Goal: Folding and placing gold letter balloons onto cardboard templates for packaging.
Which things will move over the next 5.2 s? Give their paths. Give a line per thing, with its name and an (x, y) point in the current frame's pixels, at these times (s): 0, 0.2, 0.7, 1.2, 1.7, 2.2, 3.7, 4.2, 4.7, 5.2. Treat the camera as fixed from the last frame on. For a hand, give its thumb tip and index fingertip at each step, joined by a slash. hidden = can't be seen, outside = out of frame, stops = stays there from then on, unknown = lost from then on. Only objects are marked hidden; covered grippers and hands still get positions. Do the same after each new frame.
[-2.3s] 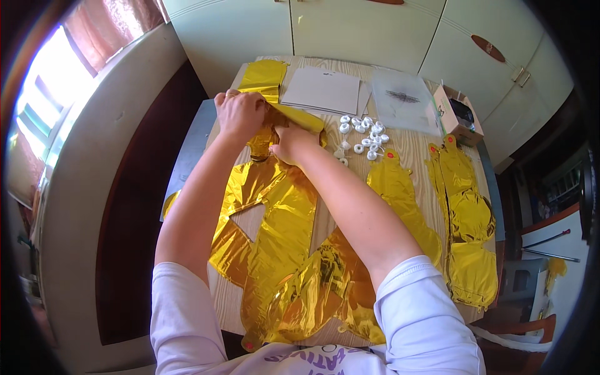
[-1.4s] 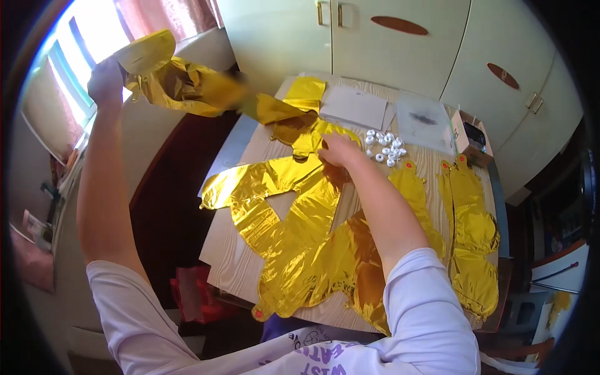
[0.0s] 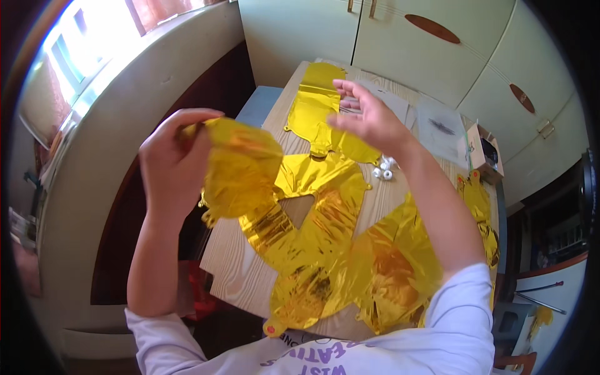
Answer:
gold foil letter balloon: (240, 169) (319, 201) (485, 226) (443, 267) (405, 271) (423, 270) (419, 273) (420, 286) (419, 287) (417, 291)
left hand: (206, 130)/(215, 118) (326, 142)/(333, 130) (380, 307)/(398, 292) (378, 309)/(385, 295) (366, 304)/(379, 294) (384, 308)/(397, 291) (387, 311)/(401, 296) (385, 324)/(399, 300) (381, 328)/(400, 301) (363, 322)/(384, 304)
right hand: (328, 120)/(338, 81) (356, 227)/(384, 141) (533, 207)/(528, 200) (458, 305)/(455, 302) (438, 309)/(426, 314) (438, 307)/(428, 307) (438, 360)/(438, 346) (410, 347)/(437, 319) (439, 322)/(449, 313) (407, 368)/(404, 369)

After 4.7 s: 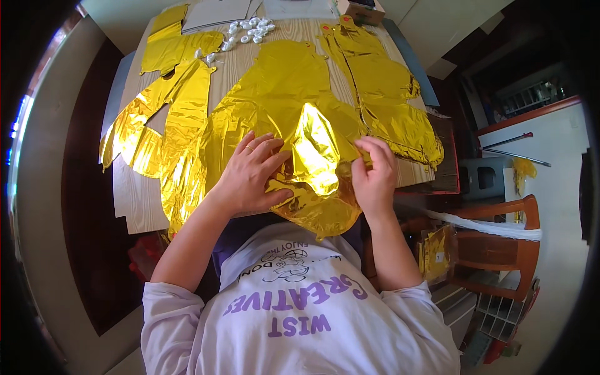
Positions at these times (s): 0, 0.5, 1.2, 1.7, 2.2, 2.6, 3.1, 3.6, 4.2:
gold foil letter balloon: (300, 127) (303, 133) (296, 130) (299, 130) (299, 132) (297, 129) (288, 128) stops
gold foil Y-shaped balloon: (228, 124) (228, 124) (228, 124) (228, 124) (230, 111) (234, 126) (226, 171) (226, 191) (224, 135)
left hand: (288, 191)/(289, 152) (259, 190)/(274, 162) (278, 172)/(281, 152) (285, 167)/(290, 145) (248, 157)/(250, 131) (255, 168)/(251, 140) (229, 162)/(233, 134) (237, 161)/(240, 134) (260, 171)/(265, 147)
right hand: (357, 160)/(360, 143) (362, 233)/(361, 237) (370, 178)/(366, 177) (380, 169)/(368, 177) (362, 185)/(354, 191) (358, 190)/(349, 195) (355, 189)/(345, 192) (351, 190)/(342, 191) (358, 186)/(344, 188)

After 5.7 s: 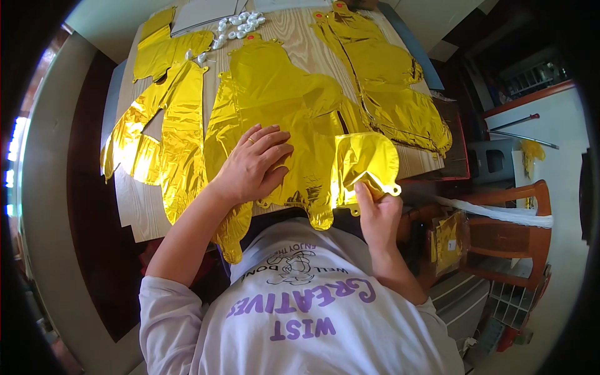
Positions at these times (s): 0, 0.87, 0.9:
left hand: (281, 167)/(290, 148) (269, 180)/(290, 144) (269, 181)/(290, 144)
right hand: (357, 184)/(357, 182) (326, 177)/(320, 153) (326, 177)/(319, 153)

